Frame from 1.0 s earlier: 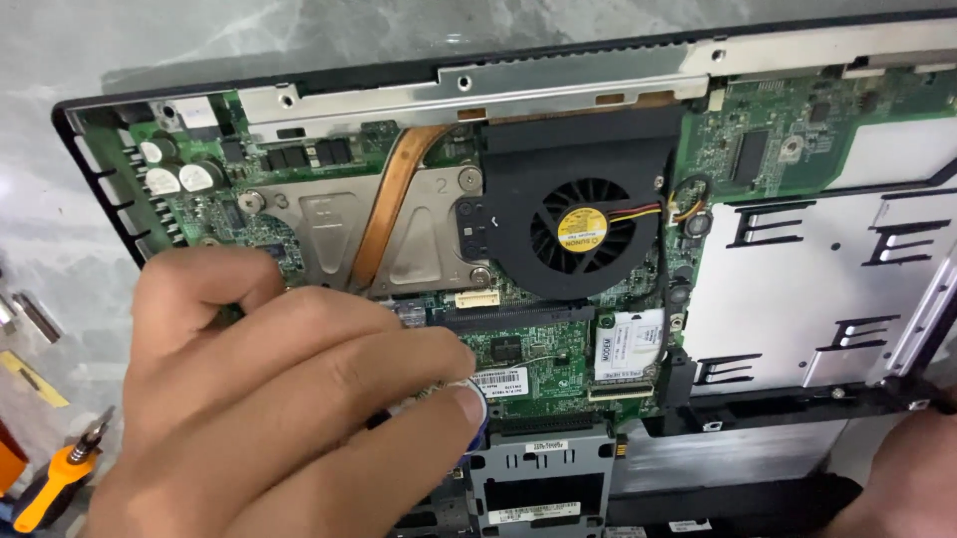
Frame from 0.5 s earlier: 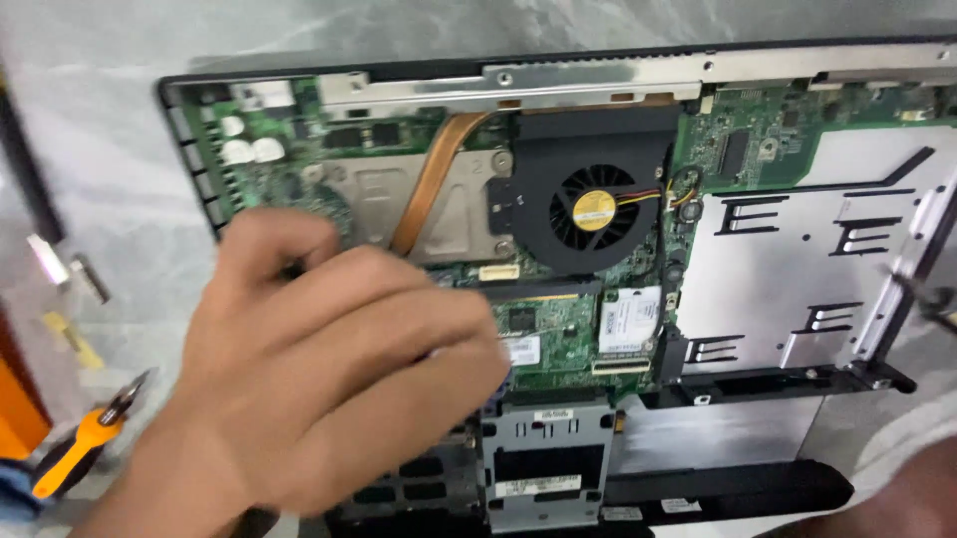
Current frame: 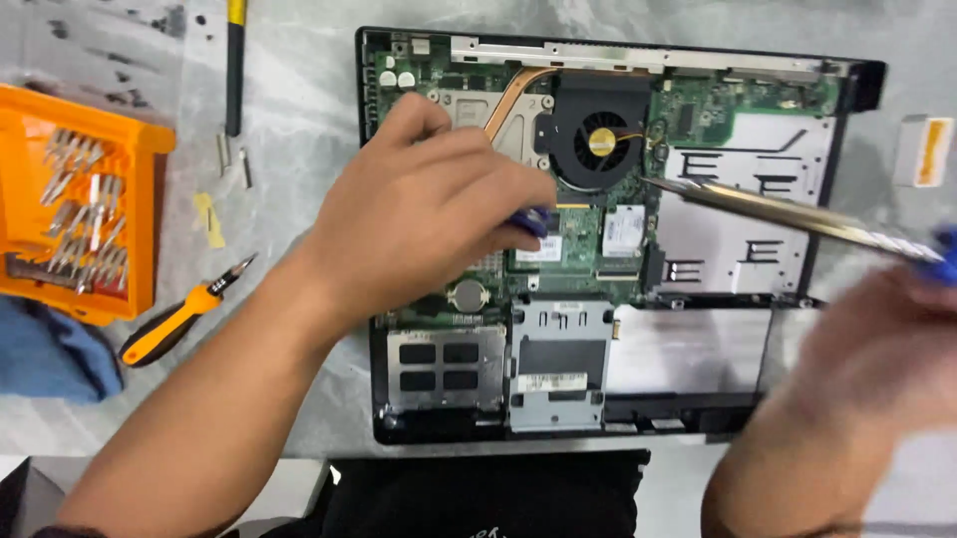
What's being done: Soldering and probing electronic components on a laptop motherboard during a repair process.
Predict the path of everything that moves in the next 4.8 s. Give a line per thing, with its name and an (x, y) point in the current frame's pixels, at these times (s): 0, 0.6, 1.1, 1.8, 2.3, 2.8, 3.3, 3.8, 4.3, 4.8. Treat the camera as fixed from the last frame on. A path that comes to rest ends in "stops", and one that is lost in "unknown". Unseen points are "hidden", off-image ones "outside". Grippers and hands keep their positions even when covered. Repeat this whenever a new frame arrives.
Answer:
blue-handled soldering iron: (882, 241) (848, 242) (824, 244) (823, 245) (827, 248) (828, 247) (825, 248) (825, 248) (825, 250) (835, 252)

